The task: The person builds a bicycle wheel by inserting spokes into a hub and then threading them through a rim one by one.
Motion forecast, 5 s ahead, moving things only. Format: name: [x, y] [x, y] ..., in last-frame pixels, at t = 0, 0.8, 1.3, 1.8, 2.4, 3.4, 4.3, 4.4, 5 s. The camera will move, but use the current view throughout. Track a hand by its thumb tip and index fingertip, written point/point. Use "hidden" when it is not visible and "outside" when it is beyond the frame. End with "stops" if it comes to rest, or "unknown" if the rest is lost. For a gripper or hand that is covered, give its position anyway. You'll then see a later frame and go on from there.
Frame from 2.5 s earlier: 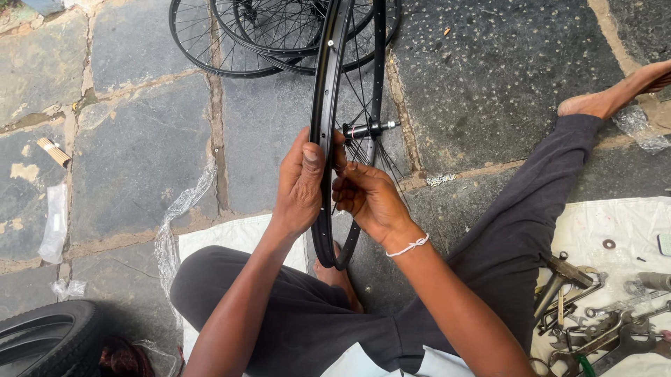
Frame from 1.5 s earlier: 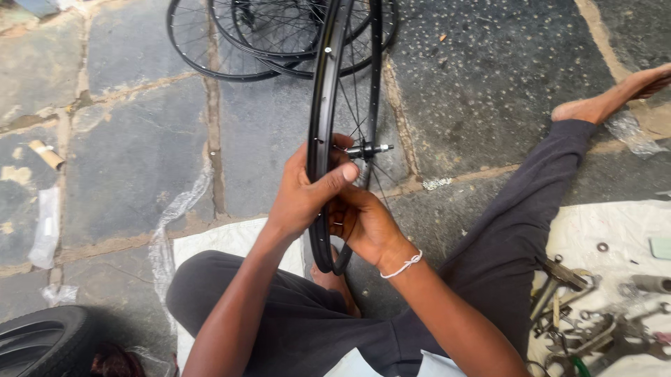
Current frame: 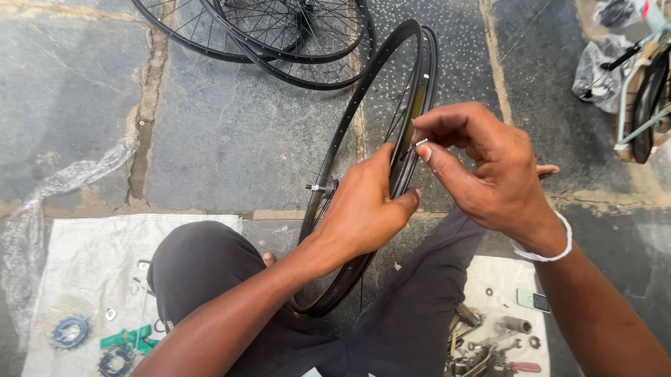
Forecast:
black bicycle wheel rim with hub and spokes: [367, 168] [365, 173] [366, 174] [366, 172] [373, 163] [369, 149] [360, 161] [360, 163] [359, 167]
silver spoke nipple: [421, 142] hidden hidden hidden hidden [390, 56] [407, 58] [413, 60] [430, 65]
left hand: [414, 196]/[400, 168] [426, 194]/[414, 163] [425, 198]/[417, 167] [424, 194]/[412, 162] [393, 242]/[384, 186] [381, 215]/[373, 167] [390, 200]/[385, 151] [396, 198]/[390, 148] [409, 205]/[397, 165]
right hand: [420, 145]/[417, 123] [421, 160]/[446, 143] [415, 158]/[450, 152] [423, 145]/[458, 144] [401, 113]/[441, 117] [382, 225]/[384, 217] [425, 154]/[420, 145] [423, 151]/[418, 140] [417, 159]/[435, 153]

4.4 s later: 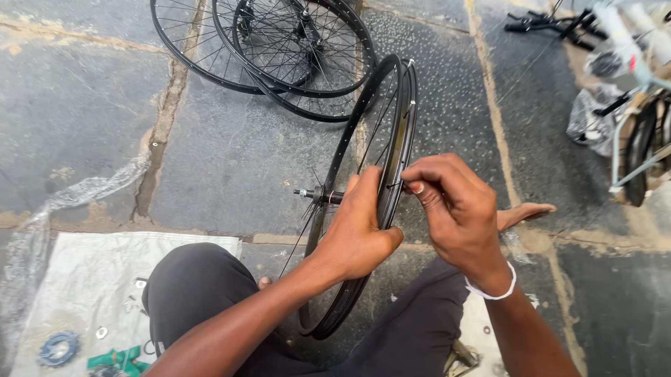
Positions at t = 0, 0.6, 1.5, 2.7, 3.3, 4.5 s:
black bicycle wheel rim with hub and spokes: [360, 194] [359, 197] [363, 202] [330, 166] [322, 165] [350, 174]
silver spoke nipple: [412, 103] [427, 107] [439, 118] hidden hidden hidden
silver spoke nipple: [407, 183] hidden hidden [349, 105] [356, 98] [363, 108]
left hand: [393, 229]/[388, 181] [405, 236]/[395, 197] [407, 248]/[402, 205] [344, 229]/[321, 201] [354, 214]/[332, 188] [359, 233]/[350, 193]
right hand: [420, 185]/[414, 175] [413, 193]/[431, 188] [410, 210]/[445, 205] [314, 199]/[326, 184] [321, 188]/[320, 200] [339, 213]/[335, 186]

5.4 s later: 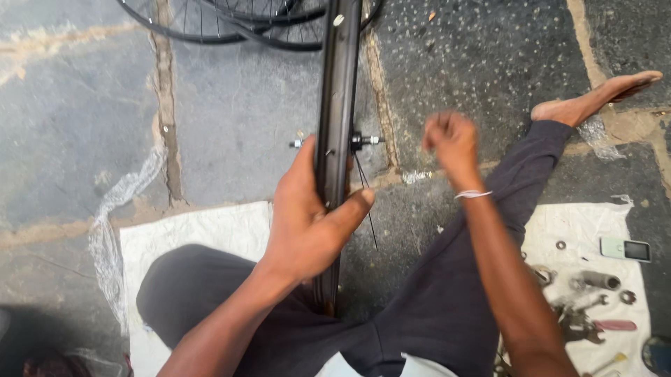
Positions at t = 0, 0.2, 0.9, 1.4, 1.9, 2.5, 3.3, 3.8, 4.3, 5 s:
black bicycle wheel rim with hub and spokes: [338, 141] [350, 146] [353, 150] [352, 150] [352, 151] [352, 150] [352, 149] [333, 109] [343, 130] [344, 132]
silver spoke nipple: [338, 20] [363, 18] [401, 15] [409, 15] [407, 14] [407, 14] hidden hidden hidden hidden
silver spoke nipple: hidden [377, 146] hidden hidden hidden hidden [356, 114] [312, 76] [336, 72] [352, 70]
left hand: [367, 192]/[348, 164] [379, 183]/[364, 148] [403, 182]/[386, 132] [407, 182]/[406, 139] [404, 180]/[400, 138] [407, 179]/[396, 137] [388, 194]/[358, 114] [348, 198]/[331, 159] [366, 194]/[346, 163] [378, 195]/[348, 139]
right hand: [429, 126]/[428, 128] [391, 146]/[382, 136] [420, 143]/[355, 124] [403, 127]/[423, 124] [387, 136]/[402, 123] [392, 135]/[390, 116] [426, 115]/[440, 128] [398, 178]/[397, 173] [405, 184]/[404, 176] [396, 154]/[399, 144]

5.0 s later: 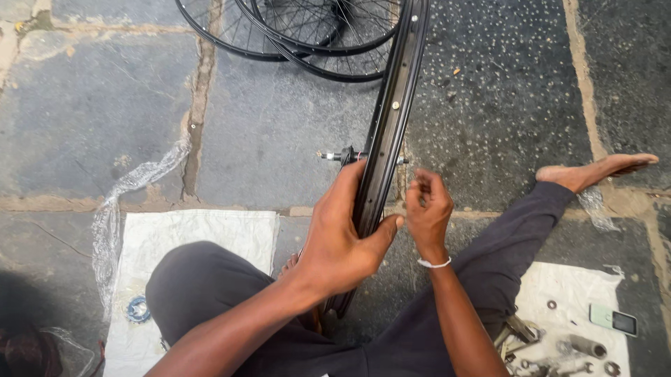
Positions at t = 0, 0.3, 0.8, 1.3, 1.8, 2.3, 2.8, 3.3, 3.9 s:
black bicycle wheel rim with hub and spokes: [377, 157] [380, 165] [382, 166] [383, 167] [389, 169] stops
silver spoke nipple: [395, 105] [408, 102] [436, 72] [464, 73] [477, 75] [486, 77] [491, 81] [488, 83] [479, 91]
silver spoke nipple: hidden hidden [467, 188] [445, 186] hidden hidden hidden [456, 197] hidden
left hand: [398, 220]/[379, 164] [408, 235]/[384, 157] [431, 212]/[411, 175] [451, 210]/[435, 180] [459, 219]/[445, 181] [461, 223]/[450, 183] [466, 229]/[450, 203] [459, 227]/[451, 188] [444, 228]/[441, 196]
right hand: [409, 188]/[413, 179] [375, 177]/[379, 174] [475, 191]/[500, 164] [457, 189]/[466, 171] [452, 206]/[459, 183] [456, 213]/[472, 196] [476, 205]/[444, 160] [455, 210]/[479, 203] [457, 215]/[452, 200]

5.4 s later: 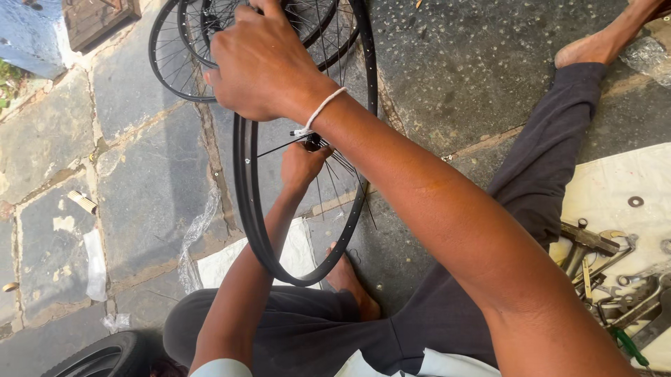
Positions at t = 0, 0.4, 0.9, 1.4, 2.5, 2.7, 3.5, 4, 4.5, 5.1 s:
black bicycle wheel rim with hub and spokes: [307, 136] [323, 125] [317, 131] [311, 128] [326, 121] [320, 120] [320, 123] [312, 140] [319, 144] [319, 150]
silver spoke nipple: [247, 160] [267, 145] [271, 164] [259, 157] [283, 93] [276, 92] [284, 91] [286, 98] [313, 83] [320, 71]
silver spoke nipple: hidden hidden hidden hidden hidden hidden hidden hidden [403, 91] [331, 163]
left hand: [329, 149]/[314, 153] [273, 191]/[276, 170] [268, 46]/[286, 43] [293, 138]/[295, 148] [336, 193]/[317, 187] [332, 190]/[312, 185] [339, 190]/[319, 172] [337, 206]/[316, 188] [359, 194]/[338, 181] [368, 185]/[345, 160]
right hand: [208, 73]/[246, 80] [237, 51]/[275, 63] [236, 74]/[272, 85] [218, 67]/[253, 72] [354, 133]/[362, 141] [349, 129]/[356, 136] [362, 154]/[358, 139] [429, 176]/[436, 172] [412, 103]/[403, 99] [337, 164]/[315, 140]

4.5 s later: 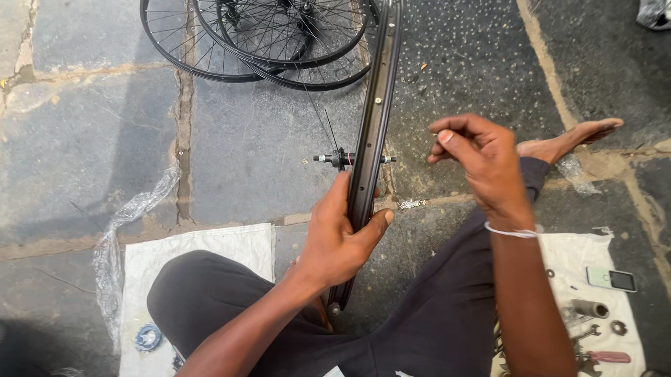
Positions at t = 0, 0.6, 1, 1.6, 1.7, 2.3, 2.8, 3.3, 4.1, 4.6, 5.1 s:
black bicycle wheel rim with hub and spokes: [363, 157] [364, 163] [363, 160] [366, 160] [367, 160] [358, 152] [363, 149] [360, 149] [358, 176] [355, 176] [362, 173]
silver spoke nipple: [379, 101] [399, 93] [399, 89] [397, 89] [395, 90] [340, 101] [325, 96] [319, 103] [297, 136] [295, 136] [303, 133]
silver spoke nipple: [435, 134] [385, 179] [380, 177] [377, 176] [377, 176] hidden hidden hidden hidden hidden hidden
left hand: [389, 214]/[371, 197] [406, 208]/[388, 180] [402, 203]/[387, 180] [393, 199]/[385, 176] [391, 197]/[384, 172] [303, 174]/[304, 138] [288, 175]/[288, 139] [285, 181]/[278, 145] [252, 208]/[256, 219] [252, 209]/[256, 221] [266, 215]/[254, 218]
right hand: [440, 146]/[432, 141] [392, 182]/[375, 153] [389, 183]/[386, 164] [379, 184]/[389, 172] [384, 181]/[390, 171] [321, 179]/[299, 171] [303, 183]/[285, 179] [310, 167]/[304, 189] [301, 207]/[299, 225] [295, 209]/[295, 226] [294, 211]/[289, 227]

